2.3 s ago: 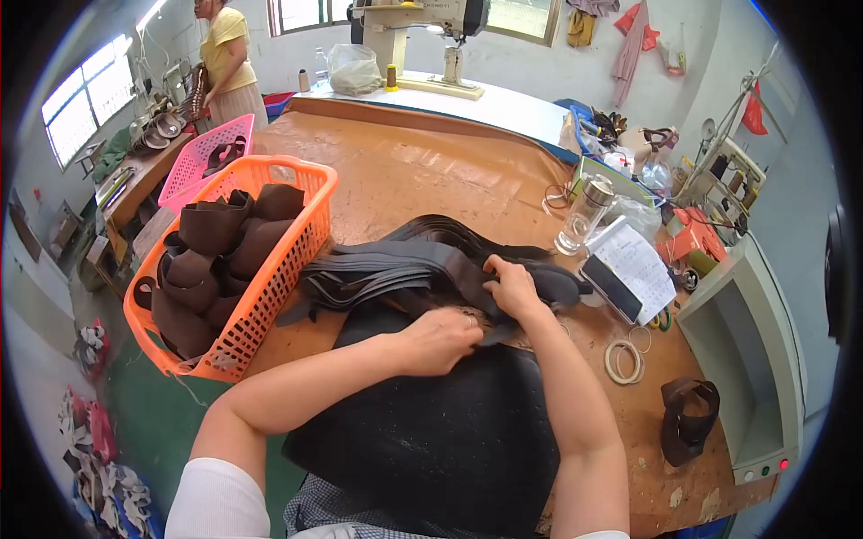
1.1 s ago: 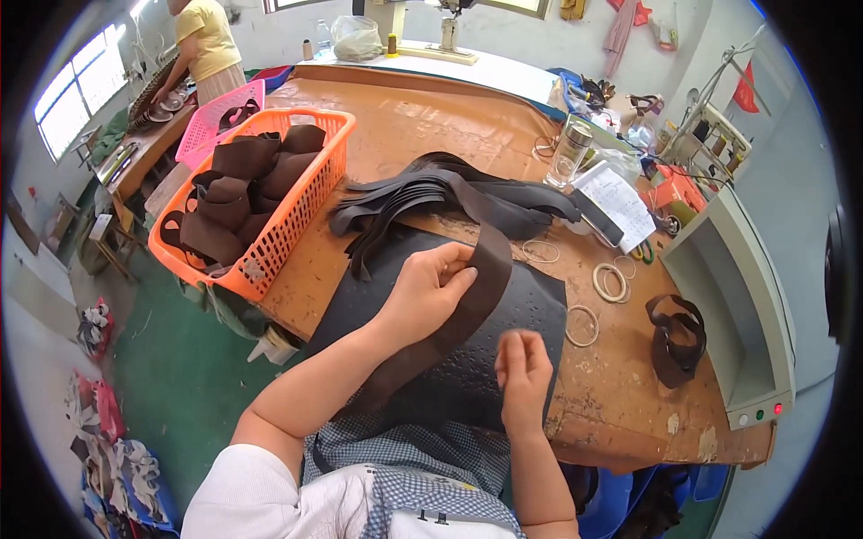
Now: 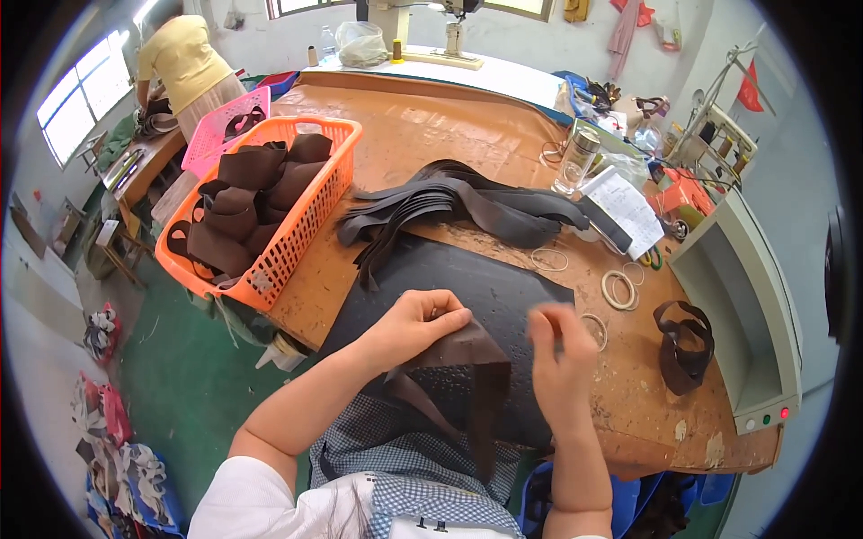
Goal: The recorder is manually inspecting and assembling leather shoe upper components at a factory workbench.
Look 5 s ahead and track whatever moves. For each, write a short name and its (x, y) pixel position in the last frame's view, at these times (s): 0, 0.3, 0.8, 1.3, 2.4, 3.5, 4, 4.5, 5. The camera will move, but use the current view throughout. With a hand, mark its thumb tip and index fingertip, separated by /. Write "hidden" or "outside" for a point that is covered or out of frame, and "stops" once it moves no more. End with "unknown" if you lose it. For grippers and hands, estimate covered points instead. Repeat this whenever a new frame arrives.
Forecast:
long brown leather strip: (472, 346) (482, 353) (467, 341) (476, 334) (468, 347) (458, 355) (452, 359) (466, 355) (484, 360)
left hand: (471, 326)/(467, 332) (482, 331)/(479, 332) (464, 376)/(473, 351) (449, 373)/(446, 362) (434, 371)/(421, 385) (439, 367)/(431, 371) (436, 368)/(433, 375) (432, 358)/(437, 365) (304, 167)/(301, 160)
right hand: (545, 311)/(534, 318) (510, 347)/(478, 357) (509, 317)/(487, 340) (484, 347)/(470, 356) (470, 358)/(468, 349) (451, 377)/(449, 363) (450, 378)/(452, 365) (452, 370)/(454, 354) (468, 378)/(469, 368)

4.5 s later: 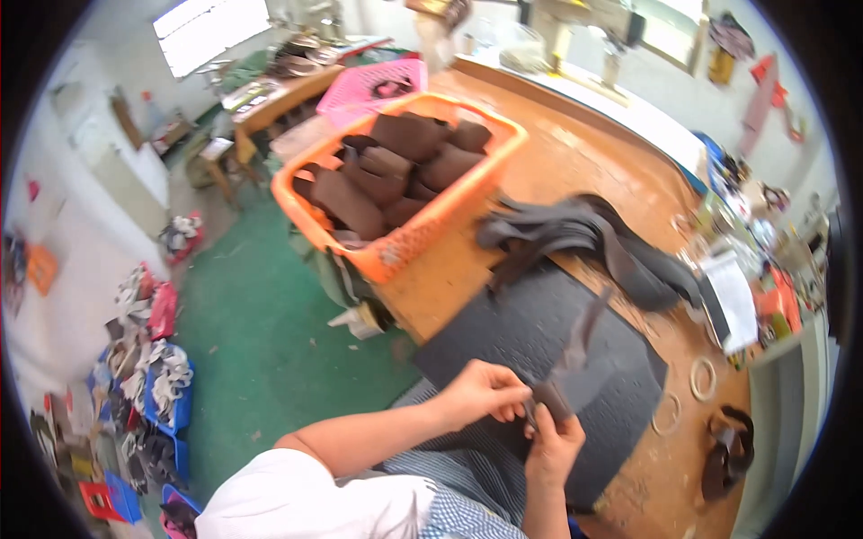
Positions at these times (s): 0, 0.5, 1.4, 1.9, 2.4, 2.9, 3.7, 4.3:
long brown leather strip: (556, 396) (565, 405) (563, 400) (621, 432) (618, 444) (619, 444) (550, 397) (556, 419)
brown leather shoe upper loop: (409, 135) (399, 130) (439, 26) (563, 322) (547, 366) (553, 364) (584, 336) (556, 360)
left hand: (525, 389)/(525, 397) (464, 160)/(463, 151) outside (540, 389)/(535, 381) (507, 437)/(511, 428) (505, 429)/(513, 421) (546, 399)/(563, 380) (540, 413)/(545, 401)
right hand: (537, 406)/(544, 392) (543, 417)/(548, 407) (538, 411)/(541, 402) (599, 434)/(606, 429) (593, 448)/(598, 440) (595, 446)/(600, 438) (555, 384)/(552, 373) (558, 416)/(564, 396)

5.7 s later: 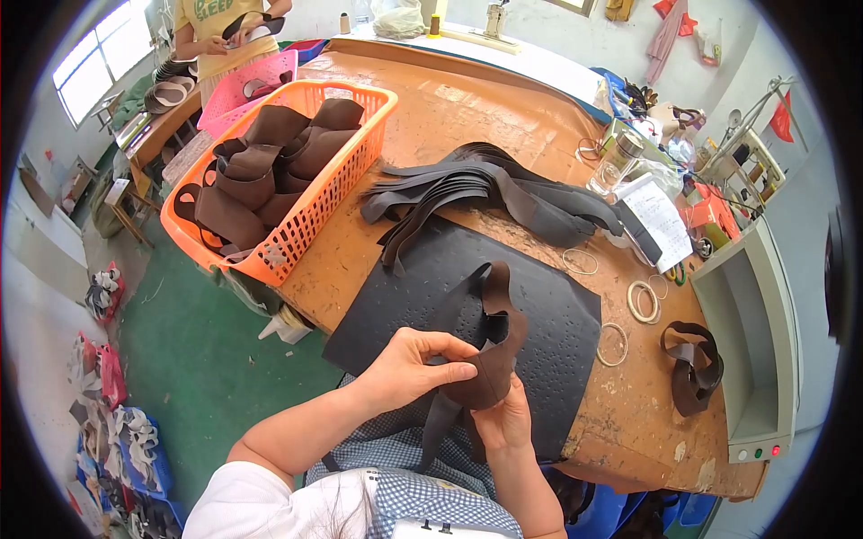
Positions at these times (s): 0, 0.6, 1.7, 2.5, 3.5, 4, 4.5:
long brown leather strip: (485, 379) (490, 378) (518, 368) (520, 369) (509, 375) stops
brown leather shoe upper loop: (465, 317) (470, 353) (474, 316) (477, 312) (478, 319) stops
left hand: (471, 372)/(478, 357) (460, 392)/(459, 375) (456, 393)/(458, 380) (449, 387)/(450, 373) (444, 400)/(450, 382) (447, 396)/(445, 388) (466, 401)/(462, 388)
right hand: (501, 374)/(490, 358) (498, 370)/(505, 358) (496, 376)/(514, 352) (497, 368)/(513, 353) (490, 377)/(493, 366) (491, 375)/(495, 358) (485, 382)/(490, 367)

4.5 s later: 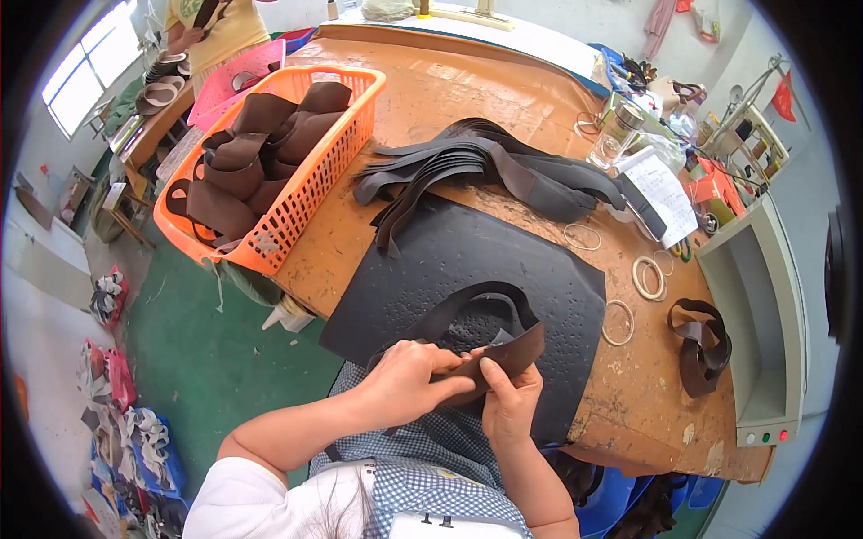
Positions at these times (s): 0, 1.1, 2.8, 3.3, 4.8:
long brown leather strip: (507, 357) (493, 370) (489, 370) (484, 370) (486, 322)
brown leather shoe upper loop: (479, 299) (469, 317) (460, 334) (456, 332) (559, 271)
right hand: (484, 364)/(489, 349) (483, 373)/(496, 360) (499, 363)/(505, 355) (493, 361)/(501, 358) (495, 360)/(509, 342)

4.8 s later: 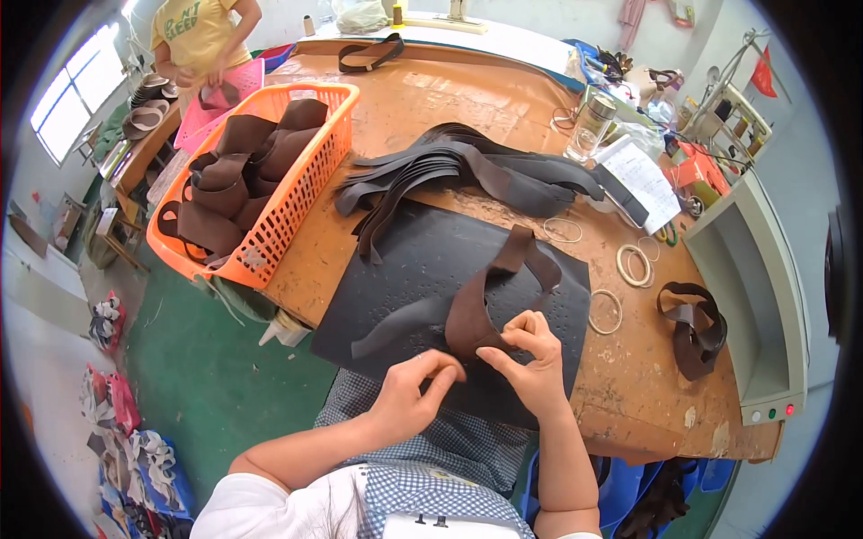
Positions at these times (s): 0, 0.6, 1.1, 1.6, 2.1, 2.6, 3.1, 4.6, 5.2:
long brown leather strip: (471, 321) (458, 323) (442, 325) (429, 328) (422, 334) (415, 337) (408, 336) stops
brown leather shoe upper loop: (539, 265) (494, 285) (485, 281) (472, 279) (457, 277) (449, 282) (449, 283) (467, 290) (465, 291)
left hand: (447, 382)/(449, 375) (450, 332)/(462, 310) (430, 330)/(439, 322) (425, 351)/(438, 332) (412, 348)/(418, 324) (411, 363)/(418, 348) (408, 383)/(419, 355) (421, 366)/(427, 352) (422, 367)/(427, 356)
right hand: (482, 357)/(494, 339) (473, 369)/(475, 358) (450, 373)/(460, 361) (443, 377)/(470, 349) (436, 382)/(467, 337) (434, 386)/(440, 373) (427, 391)/(438, 375) (428, 382)/(444, 372) (433, 386)/(444, 383)

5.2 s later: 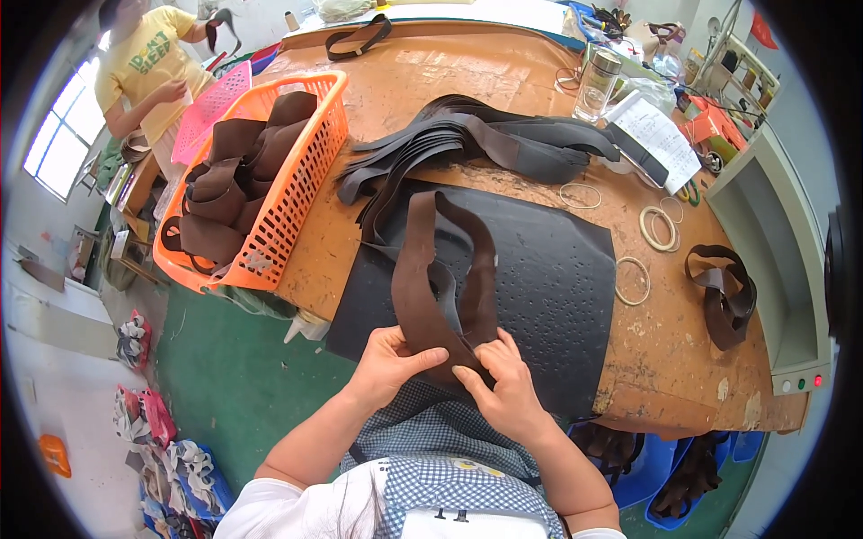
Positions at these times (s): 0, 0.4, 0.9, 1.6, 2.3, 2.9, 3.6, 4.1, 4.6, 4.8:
long brown leather strip: (426, 318) (436, 313) (433, 315) (429, 319) (433, 322) (438, 324) (438, 337) (453, 336) stops
brown leather shoe upper loop: (481, 269) (474, 267) (467, 268) (458, 276) (466, 281) (471, 287) (481, 298) (504, 306) stops
left hand: (442, 356)/(446, 342) (436, 345)/(442, 331) (438, 346)/(442, 327) (424, 331)/(427, 319) (433, 332)/(435, 318) (448, 355)/(445, 342) (434, 336)/(430, 328) (450, 340)/(443, 335) stops
right hand: (455, 374)/(467, 369) (457, 368)/(465, 360) (460, 361)/(463, 360) (462, 365)/(461, 353) (466, 362)/(467, 359) (465, 367)/(465, 368) (463, 376)/(463, 375) (466, 367)/(466, 361) (466, 367)/(464, 369) (466, 368)/(465, 371)

